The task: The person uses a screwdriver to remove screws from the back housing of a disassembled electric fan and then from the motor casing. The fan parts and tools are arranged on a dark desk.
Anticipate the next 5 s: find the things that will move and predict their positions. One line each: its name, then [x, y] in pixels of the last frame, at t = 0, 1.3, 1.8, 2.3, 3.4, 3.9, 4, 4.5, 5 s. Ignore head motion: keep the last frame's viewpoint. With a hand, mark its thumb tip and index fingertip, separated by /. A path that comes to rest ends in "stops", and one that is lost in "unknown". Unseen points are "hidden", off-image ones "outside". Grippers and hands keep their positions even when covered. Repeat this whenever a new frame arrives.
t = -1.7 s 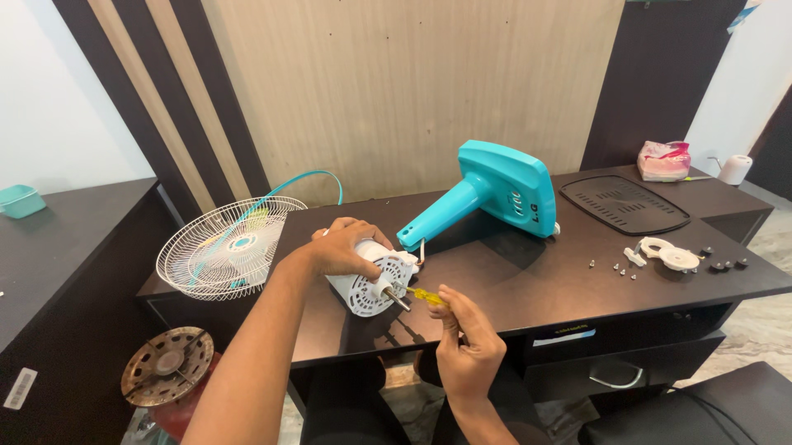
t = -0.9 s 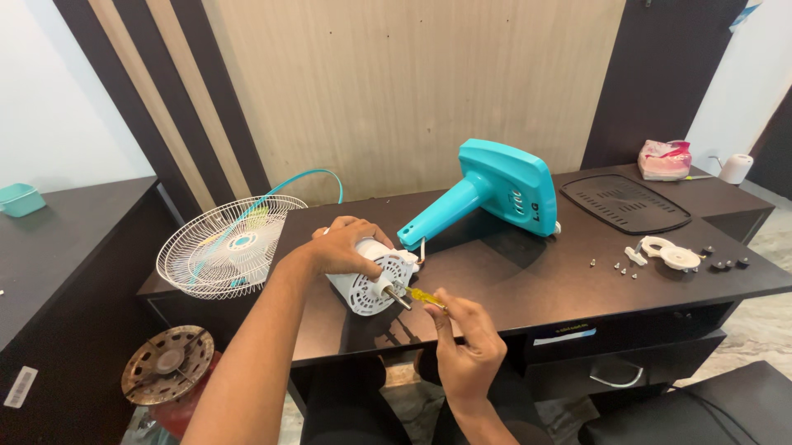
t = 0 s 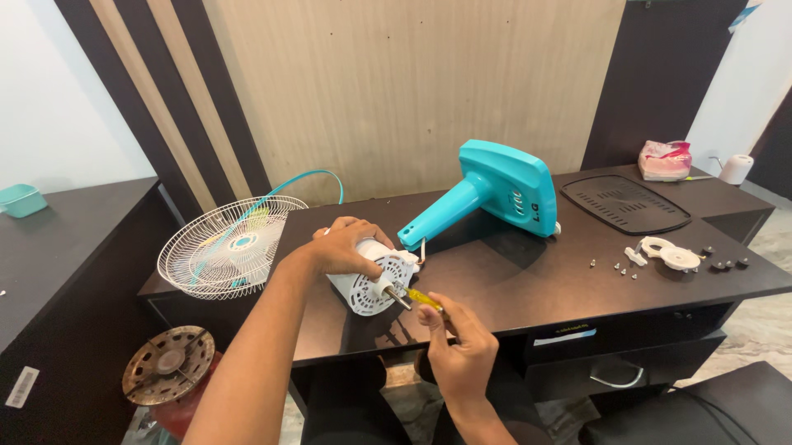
right hand: [423, 309]/[433, 294] [431, 306]/[435, 292] [423, 309]/[430, 289] [431, 306]/[434, 292] [434, 303]/[441, 292] [433, 305]/[442, 289] [438, 304]/[448, 290] stops

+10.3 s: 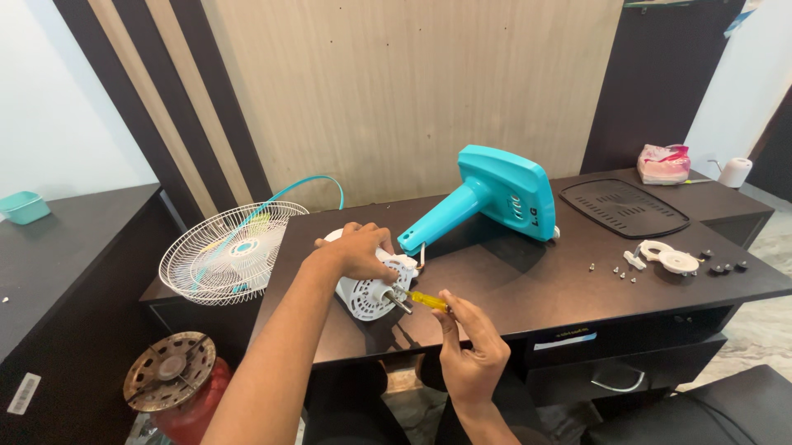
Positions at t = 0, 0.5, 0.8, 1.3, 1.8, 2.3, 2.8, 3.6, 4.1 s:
yellow-handled screwdriver: [428, 300] [426, 300] [425, 297] [431, 300] [424, 299] [422, 299] [423, 299] [429, 292] [408, 292]
right hand: [434, 311]/[445, 291] [435, 311]/[443, 291] [434, 309]/[440, 294] [439, 309]/[448, 295] [431, 308]/[435, 289] [431, 308]/[435, 292] [431, 307]/[437, 289] [414, 284]/[414, 284] [394, 290]/[401, 287]

